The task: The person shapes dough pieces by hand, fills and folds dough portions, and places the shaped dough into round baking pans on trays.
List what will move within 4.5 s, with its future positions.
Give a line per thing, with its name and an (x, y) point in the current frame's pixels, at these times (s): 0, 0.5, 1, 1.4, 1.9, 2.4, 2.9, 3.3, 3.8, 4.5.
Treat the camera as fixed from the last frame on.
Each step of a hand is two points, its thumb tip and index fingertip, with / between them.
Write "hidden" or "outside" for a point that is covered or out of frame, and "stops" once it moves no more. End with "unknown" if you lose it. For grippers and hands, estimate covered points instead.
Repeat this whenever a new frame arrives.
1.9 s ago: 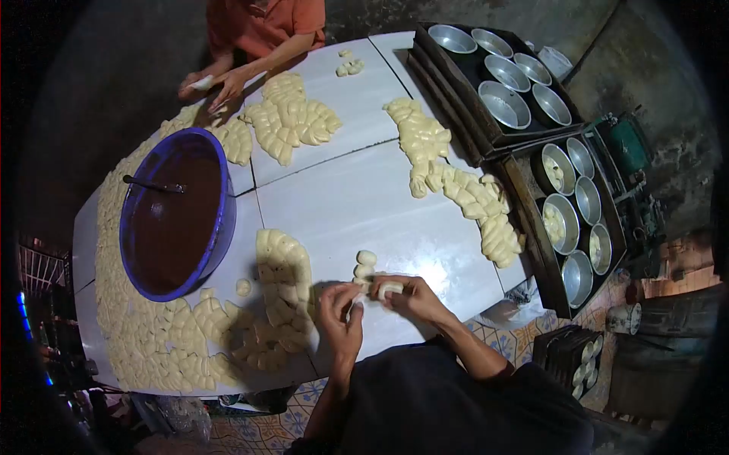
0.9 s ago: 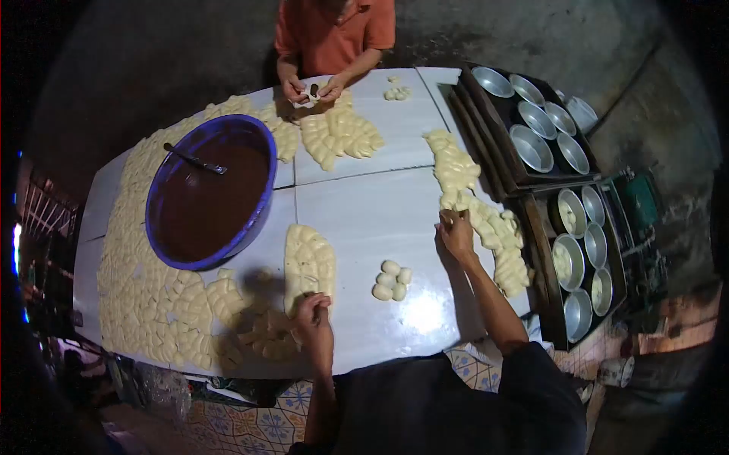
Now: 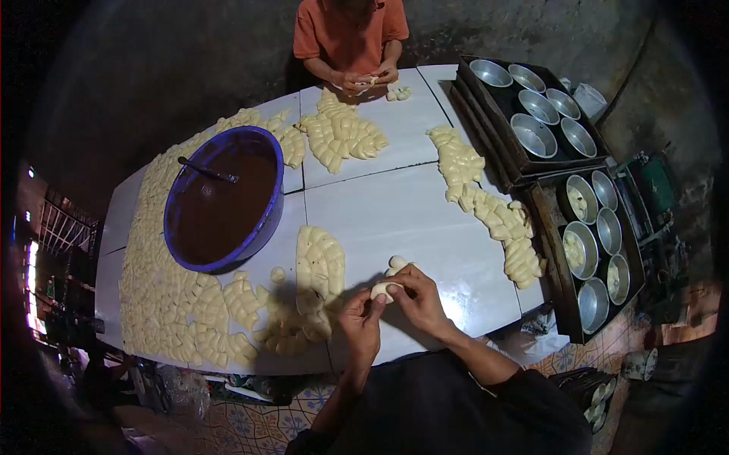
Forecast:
pale dough piece: (384, 291) (346, 231) (292, 217) (260, 209) (361, 275) (385, 299) (375, 266) hidden hidden hidden
pale dough piece: hidden hidden hidden hidden hidden hidden hidden hidden (303, 296) (295, 228)
left hand: (385, 296)/(379, 278) (271, 244)/(327, 219) (259, 184)/(270, 207) (247, 187)/(257, 214) (356, 283)/(356, 265) (379, 289)/(380, 288) (355, 285)/(347, 272) (297, 303)/(292, 299) (294, 306)/(288, 295) (242, 223)/(280, 208)
right hand: (390, 282)/(387, 277) (386, 264)/(370, 232) (368, 260)/(372, 230) (363, 265)/(355, 254) (377, 290)/(369, 278) (388, 292)/(384, 287) (380, 273)/(360, 249) (370, 262)/(358, 249) (291, 302)/(281, 290) (372, 278)/(365, 240)

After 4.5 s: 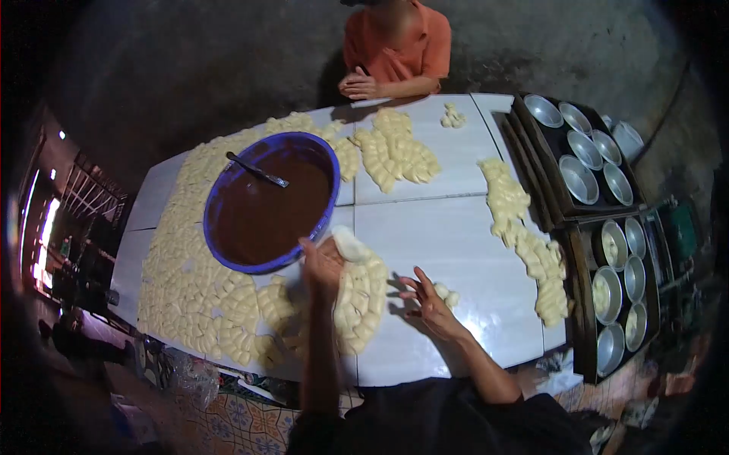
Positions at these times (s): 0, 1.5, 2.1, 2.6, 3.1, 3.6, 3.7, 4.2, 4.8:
pale dough piece: (349, 245) (455, 347) (485, 309) stops
pale dough piece: hidden hidden (531, 273) (459, 323) (318, 204) (415, 285) (419, 292) (460, 328) (492, 292)
left hand: (301, 235)/(338, 224) (471, 345)/(467, 339) (462, 317)/(463, 315) (460, 320)/(459, 313) (308, 189)/(320, 198) (365, 254)/(392, 254) (395, 275)/(412, 272) (462, 321)/(458, 321) (479, 287)/(479, 279)
right hand: (423, 305)/(416, 266) (473, 344)/(467, 329) (525, 275)/(530, 273) (469, 315)/(465, 300) (434, 318)/(440, 274) (431, 287)/(421, 282) (434, 294)/(425, 291) (470, 328)/(469, 316) (498, 305)/(492, 284)

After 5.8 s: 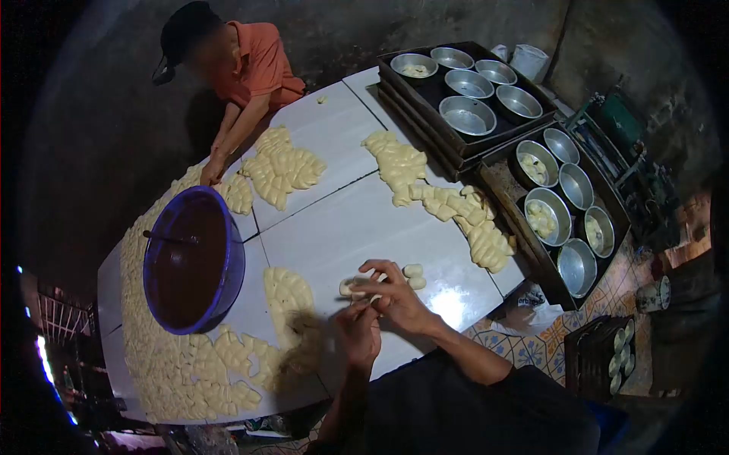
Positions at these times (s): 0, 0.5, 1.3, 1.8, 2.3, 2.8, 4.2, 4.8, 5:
pale dough piece: (371, 298) (207, 257) (345, 290) (383, 305) (406, 262) stops
small dough lump: hidden hidden hidden hidden hidden (421, 194) (356, 256) stops
pale dough piece: hidden hidden hidden hidden hidden hidden (384, 249) (337, 337) (345, 317)
left hand: (369, 303)/(372, 296) (186, 245)/(213, 247) (340, 300)/(335, 284) (382, 302)/(379, 302) (383, 285)/(368, 263) (375, 284)/(376, 276) (227, 342)/(236, 332) (316, 322)/(331, 321) (309, 312)/(344, 296)
right hand: (371, 298)/(359, 287) (341, 305)/(332, 269) (354, 300)/(350, 290) (388, 308)/(383, 295) (415, 264)/(402, 253) (415, 196)/(413, 190) (356, 275)/(349, 249) (462, 255)/(462, 249) (422, 290)/(416, 269)

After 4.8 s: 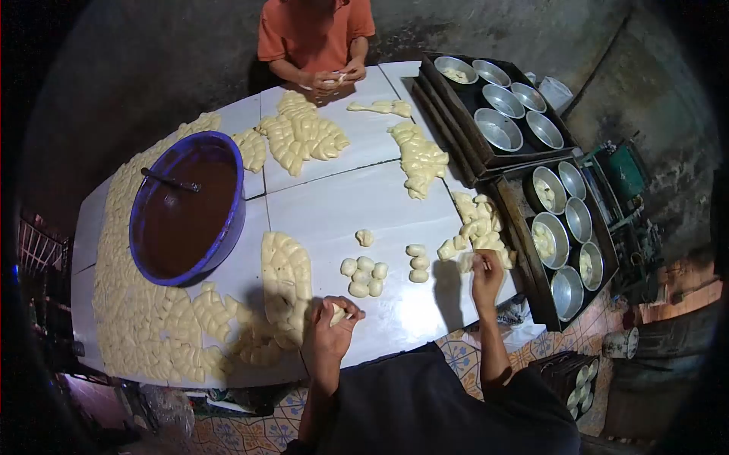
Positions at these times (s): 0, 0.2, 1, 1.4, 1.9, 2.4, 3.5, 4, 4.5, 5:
pale dough piece: (338, 315) (350, 296) (328, 299) (209, 210) (272, 247) (351, 287) (434, 272) stops
pale dough piece: (467, 262) (465, 263) (456, 268) (456, 268) (456, 268) (456, 268) (459, 265) (357, 293) (247, 226) (231, 196)
left hand: (322, 296)/(337, 297) (316, 284)/(354, 274) (295, 292)/(308, 278) (189, 187)/(212, 205) (245, 220)/(240, 219) (352, 295)/(349, 280) (380, 296)/(382, 287) (354, 298)/(356, 289) (193, 230)/(237, 210) (230, 192)/(235, 201)
right hand: (472, 257)/(473, 251) (431, 282)/(431, 261) (307, 308)/(296, 279) (313, 280)/(312, 233) (327, 257)/(326, 239) (364, 295)/(355, 281) (457, 273)/(460, 258) (364, 286)/(357, 272) (332, 308)/(327, 249) (337, 283)/(336, 249)

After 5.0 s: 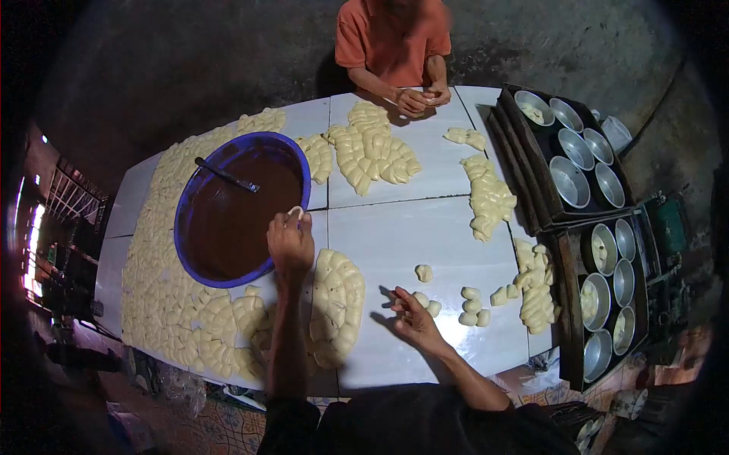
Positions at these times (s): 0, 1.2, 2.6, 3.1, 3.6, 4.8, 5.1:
pale dough piece: (296, 214) (445, 355) (486, 300) (486, 300) (486, 300) hidden hidden
pale dough piece: (499, 296) (499, 296) (392, 335) (281, 232) (396, 300) hidden hidden
left hand: (297, 213)/(299, 218) (452, 359)/(447, 329) (351, 339)/(381, 324) (265, 188)/(282, 214) (389, 308)/(389, 291) (423, 327)/(421, 308) (443, 328)/(437, 297)
right hand: (392, 320)/(397, 285) (455, 350)/(451, 331) (376, 362)/(371, 318) (378, 332)/(388, 278) (405, 312)/(403, 301) (459, 319)/(455, 312) (467, 332)/(454, 304)

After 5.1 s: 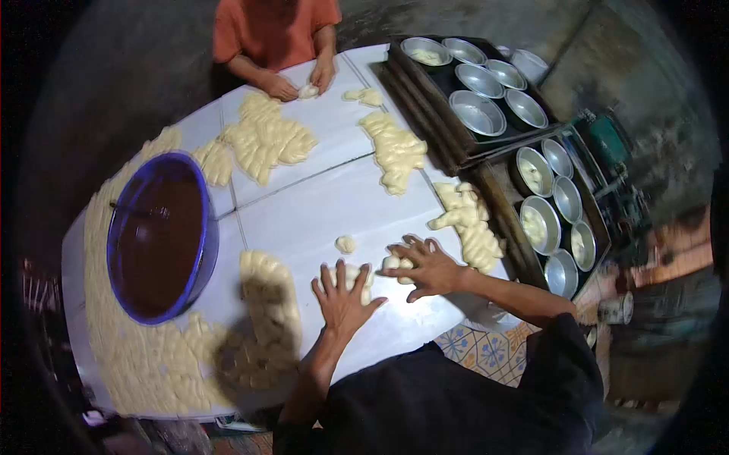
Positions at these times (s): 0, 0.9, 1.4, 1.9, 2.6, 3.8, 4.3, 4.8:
cluster of filled dough balls: (354, 283) (561, 228) (570, 203) (565, 202) (565, 202) (565, 202) (565, 202) hidden
cluster of filled dough balls: (399, 267) (555, 278) stops
pale dough piece: hidden hidden hidden hidden (441, 303) (354, 319) (346, 321) (187, 244)
left hand: (382, 294)/(363, 265) (574, 232)/(569, 226) (576, 217)/(577, 200) (465, 234)/(462, 220) (427, 309)/(427, 301) (314, 320)/(341, 297) (344, 321)/(338, 315) (153, 254)/(184, 233)
right hand: (409, 292)/(384, 268) (556, 273)/(557, 260) (558, 280)/(561, 263) (511, 285)/(506, 276) (454, 285)/(462, 270) (378, 326)/(367, 304) (344, 305)/(333, 296) (309, 329)/(293, 260)

